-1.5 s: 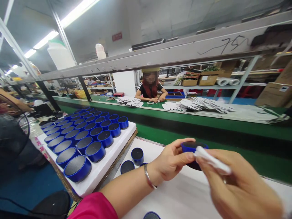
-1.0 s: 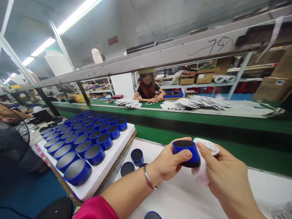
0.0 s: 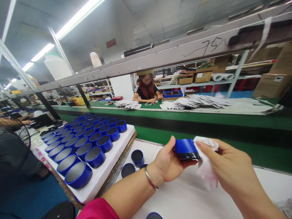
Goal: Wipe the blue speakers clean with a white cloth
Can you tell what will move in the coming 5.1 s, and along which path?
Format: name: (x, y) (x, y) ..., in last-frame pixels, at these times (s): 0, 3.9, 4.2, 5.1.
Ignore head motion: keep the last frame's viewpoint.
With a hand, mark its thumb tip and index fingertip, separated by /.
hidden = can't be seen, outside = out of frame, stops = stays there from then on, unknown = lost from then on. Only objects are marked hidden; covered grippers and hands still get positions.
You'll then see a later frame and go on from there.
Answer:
left hand: (179, 131)/(190, 144) (144, 187)/(149, 169) (180, 172)/(181, 150) (193, 165)/(186, 145)

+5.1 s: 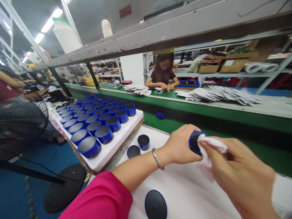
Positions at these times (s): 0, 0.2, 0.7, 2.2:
left hand: (204, 158)/(200, 138) (206, 161)/(203, 141) (206, 160)/(199, 139) (220, 186)/(215, 154)
right hand: (206, 142)/(205, 144) (206, 143)/(200, 143) (212, 139)/(212, 145) (213, 142)/(218, 143)

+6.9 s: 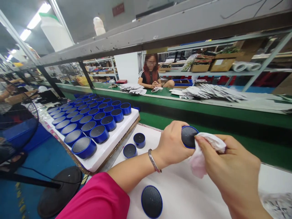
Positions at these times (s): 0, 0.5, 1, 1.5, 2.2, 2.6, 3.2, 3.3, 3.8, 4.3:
left hand: (195, 146)/(189, 129) (196, 147)/(191, 131) (203, 154)/(194, 132) (202, 150)/(198, 130) (203, 150)/(199, 135) (199, 148)/(197, 135) (202, 151)/(200, 132) (203, 152)/(200, 133) (200, 150)/(196, 134) (201, 146)/(191, 125)
right hand: (199, 134)/(206, 139) (202, 136)/(206, 140) (210, 131)/(215, 128) (210, 140)/(211, 140) (212, 144)/(212, 147) (216, 145)/(212, 148) (212, 140)/(214, 146) (214, 140)/(215, 146) (219, 143)/(216, 146) (202, 142)/(209, 138)

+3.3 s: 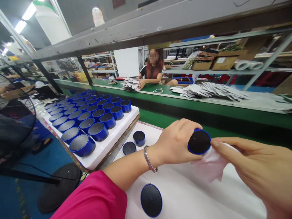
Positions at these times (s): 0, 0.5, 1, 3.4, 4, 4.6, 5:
left hand: (205, 151)/(203, 132) (202, 149)/(198, 133) (203, 146)/(193, 124) (201, 144)/(193, 117) (209, 145)/(203, 120) (210, 136)/(203, 121) (208, 131)/(191, 115)
right hand: (218, 140)/(218, 146) (222, 143)/(219, 146) (205, 142)/(211, 137) (199, 154)/(198, 155) (212, 139)/(210, 133) (226, 126)/(224, 126) (204, 139)/(203, 140)

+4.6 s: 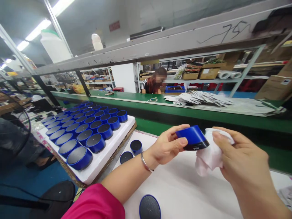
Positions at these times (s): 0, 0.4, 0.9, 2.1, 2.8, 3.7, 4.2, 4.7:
left hand: (193, 141)/(191, 127) (193, 137)/(180, 122) (196, 138)/(181, 125) (196, 137)/(181, 125) (193, 134)/(179, 124) (198, 134)/(178, 123) (198, 137)/(180, 123) (210, 158)/(187, 131)
right hand: (210, 131)/(210, 131) (191, 144)/(191, 145) (196, 140)/(201, 141) (201, 140)/(204, 136) (204, 145)/(199, 147) (191, 146)/(189, 151) (190, 152)/(188, 156) (202, 144)/(195, 140)

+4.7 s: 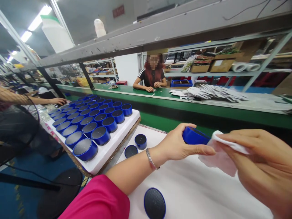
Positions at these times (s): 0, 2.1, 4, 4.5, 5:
left hand: (226, 157)/(197, 127) (195, 113)/(199, 129) (177, 111)/(182, 126) (184, 112)/(188, 127) (187, 112)/(201, 126)
right hand: (216, 141)/(209, 136) (206, 144)/(208, 137) (197, 150)/(192, 154) (208, 141)/(204, 140) (223, 135)/(226, 133)

